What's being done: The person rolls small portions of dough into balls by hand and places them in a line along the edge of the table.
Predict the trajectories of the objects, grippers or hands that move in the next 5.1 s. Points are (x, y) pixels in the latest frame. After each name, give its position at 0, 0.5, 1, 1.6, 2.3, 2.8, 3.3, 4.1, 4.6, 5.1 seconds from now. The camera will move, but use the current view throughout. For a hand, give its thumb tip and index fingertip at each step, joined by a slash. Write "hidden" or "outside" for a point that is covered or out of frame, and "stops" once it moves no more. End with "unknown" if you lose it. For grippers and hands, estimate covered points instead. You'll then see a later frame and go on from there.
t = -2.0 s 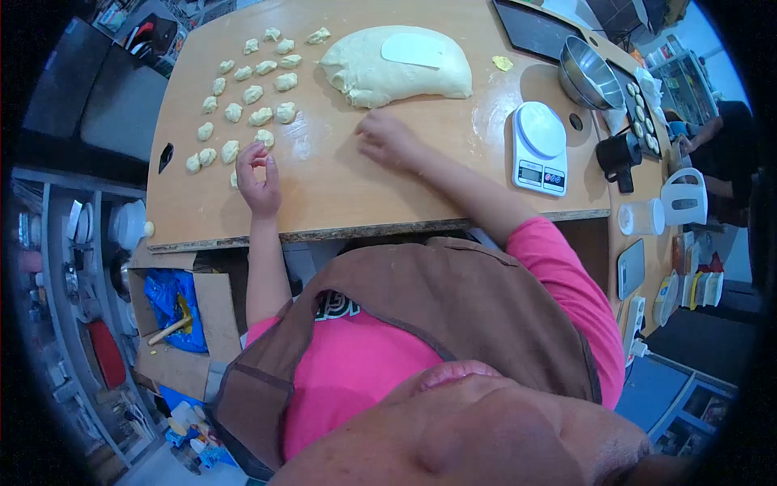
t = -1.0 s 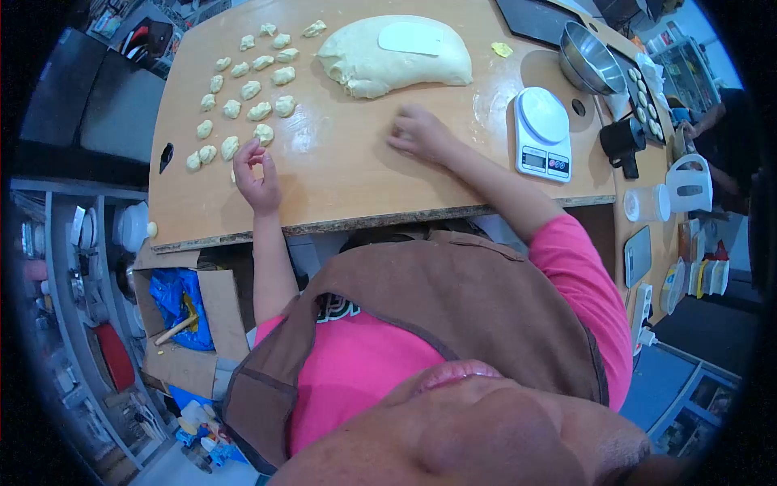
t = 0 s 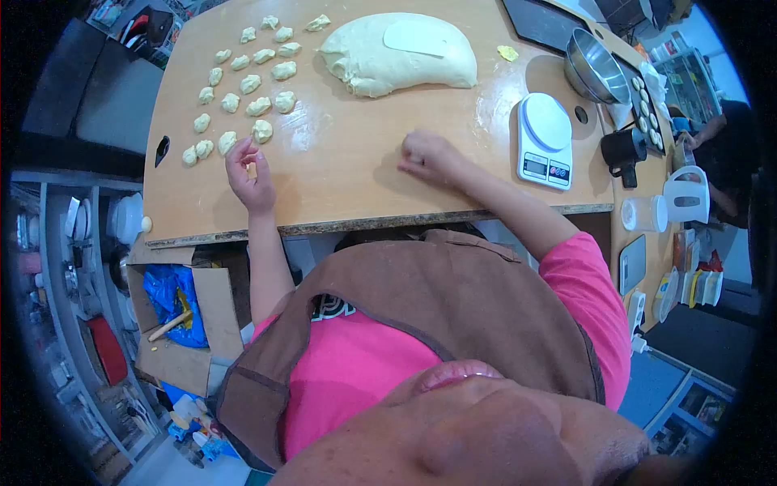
small pale dough ball: (404, 156) (403, 158) (402, 161) (403, 154) (404, 145) (414, 148) (423, 150) (403, 130) (411, 141) (420, 153)
right hand: (400, 163)/(411, 153) (373, 150)/(383, 138) (392, 171)/(402, 156) (378, 157)/(387, 138) (392, 158)/(400, 137) (400, 153)/(401, 149) (409, 153)/(416, 144) (392, 140)/(403, 131) (387, 166)/(397, 151) (410, 163)/(417, 143)

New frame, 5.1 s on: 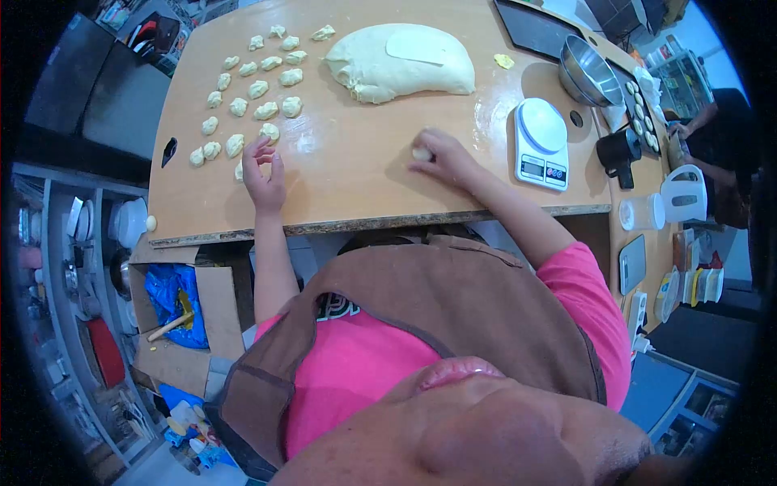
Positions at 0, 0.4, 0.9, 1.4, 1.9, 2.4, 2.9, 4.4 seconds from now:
small pale dough ball: (421, 154) (421, 151) (435, 170) (398, 162) (405, 159) (396, 158) (328, 149) (151, 201)
left hand: (276, 150)/(265, 135) (278, 151)/(269, 135) (315, 152)/(311, 132) (357, 136)/(406, 130) (381, 144)/(408, 131) (388, 165)/(392, 128) (328, 155)/(318, 123) (199, 157)/(196, 145)
right hand: (412, 164)/(418, 145) (413, 160)/(418, 140) (431, 182)/(440, 151) (426, 165)/(432, 152) (425, 157)/(419, 156) (422, 153)/(421, 145) (422, 143)/(426, 124) (445, 172)/(454, 152)

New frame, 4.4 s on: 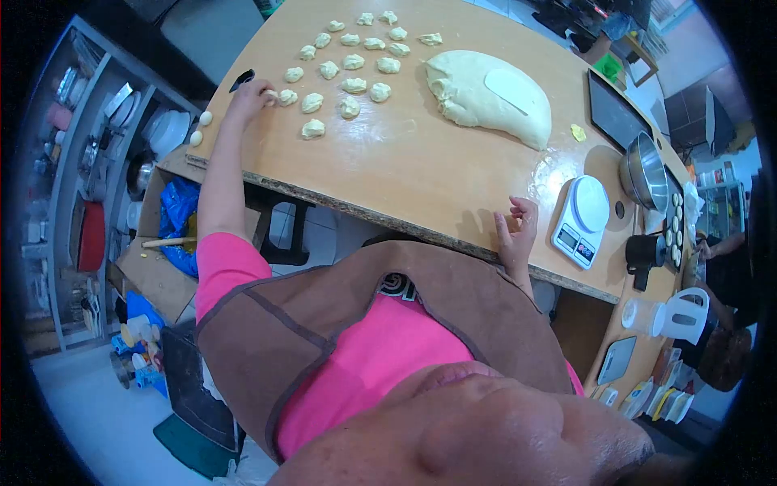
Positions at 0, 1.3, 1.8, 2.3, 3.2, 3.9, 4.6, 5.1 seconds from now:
small pale dough ball: (271, 96) (480, 176) (487, 179) hidden hidden hidden hidden (487, 193)
left hand: (272, 99)/(274, 86) (382, 125)/(379, 100) (353, 131)/(349, 118) (357, 132)/(355, 119) stops
right hand: (497, 211)/(512, 197) (453, 204)/(445, 175) (487, 180)/(485, 158) (446, 170)/(447, 153) (461, 214)/(458, 195) (449, 208)/(451, 190) (442, 192)/(447, 175) (467, 190)/(471, 180)

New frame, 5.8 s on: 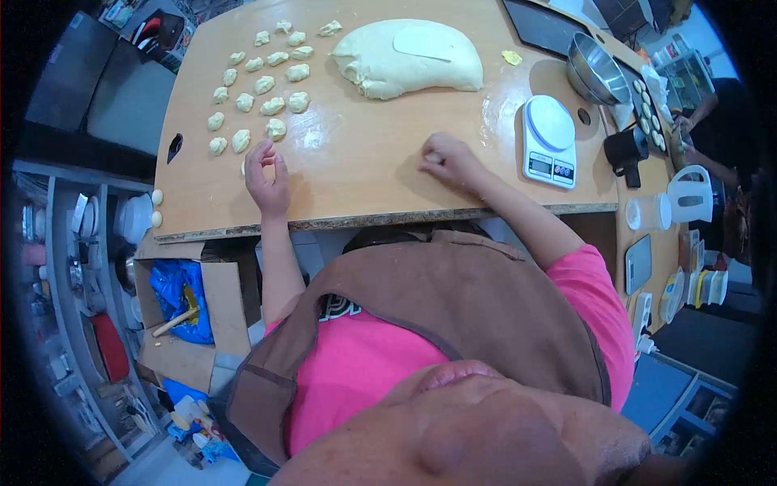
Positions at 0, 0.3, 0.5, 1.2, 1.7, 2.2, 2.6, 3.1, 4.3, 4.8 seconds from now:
small pale dough ball: (433, 158) (431, 160) (430, 156) (428, 140) (429, 152) (430, 164) (421, 159) (397, 164) (155, 175) (159, 174)
left hand: (278, 152)/(269, 138) (281, 153)/(272, 138) (286, 152)/(278, 137) (285, 151)/(278, 136) (288, 151)/(282, 136) (296, 156)/(289, 139) (396, 152)/(427, 150) (389, 162)/(399, 138) (164, 174)/(153, 170) (221, 141)/(209, 130)
right hand: (418, 162)/(426, 151) (414, 163)/(422, 149) (406, 141)/(416, 128) (414, 144)/(426, 128) (402, 165)/(407, 142) (420, 185)/(425, 154) (423, 174)/(432, 144) (420, 162)/(415, 157) (429, 178)/(439, 148) (430, 180)/(440, 148)

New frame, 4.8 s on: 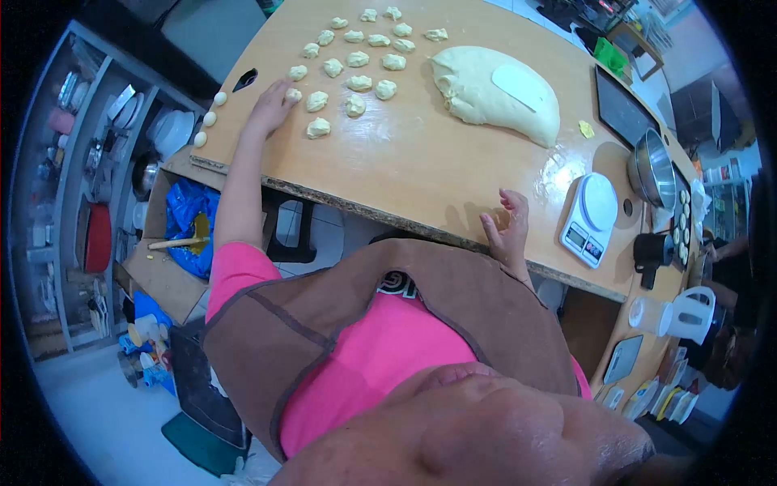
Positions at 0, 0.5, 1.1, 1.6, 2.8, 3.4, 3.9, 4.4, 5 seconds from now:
small pale dough ball: (293, 95) (477, 118) hidden hidden hidden hidden hidden hidden hidden
left hand: (298, 94)/(290, 78) (466, 122)/(465, 103) (334, 122)/(305, 90) (308, 122)/(281, 102) (309, 121)/(285, 102) (310, 117)/(289, 98) stops
right hand: (482, 212)/(503, 188) (537, 188)/(539, 177) (480, 193)/(476, 161) (464, 171)/(469, 146) (452, 187)/(459, 159) (493, 203)/(497, 196) (480, 166)/(484, 157) (450, 187)/(455, 166) (486, 183)/(491, 171)

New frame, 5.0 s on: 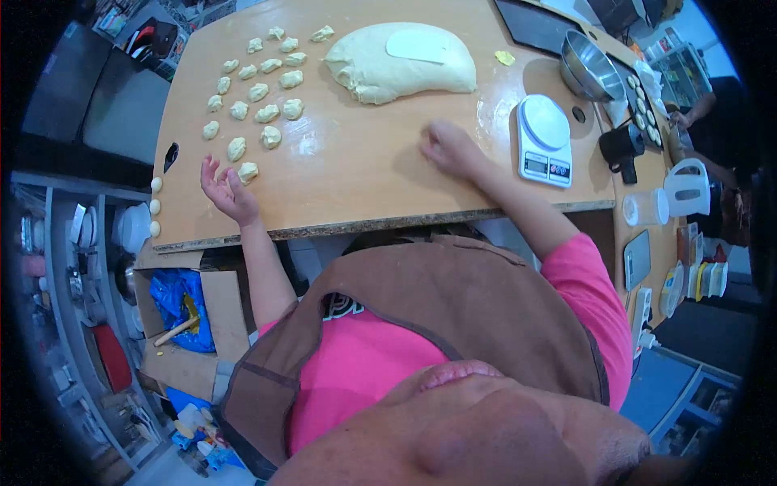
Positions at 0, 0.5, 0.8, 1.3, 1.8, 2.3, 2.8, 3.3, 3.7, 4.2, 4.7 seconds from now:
small pale dough ball: hidden hidden hidden hidden (433, 158) (433, 164) (433, 171) (433, 179) (405, 168) (398, 167) (376, 168)
left hand: (231, 168)/(206, 160) (235, 164)/(211, 155) (236, 165)/(211, 155) (232, 168)/(207, 158) (233, 167)/(207, 158) (241, 165)/(214, 155) (240, 165)/(213, 154) (260, 165)/(231, 151) (372, 161)/(403, 148) (385, 169)/(390, 144) (367, 174)/(365, 145)
right hand: (420, 153)/(420, 140) (397, 150)/(396, 135) (402, 140)/(408, 125) (401, 169)/(408, 153) (418, 166)/(428, 150) (401, 152)/(412, 134) (401, 180)/(406, 157) (425, 199)/(434, 165) (409, 184)/(418, 157) (420, 167)/(414, 158) (400, 166)/(389, 151)

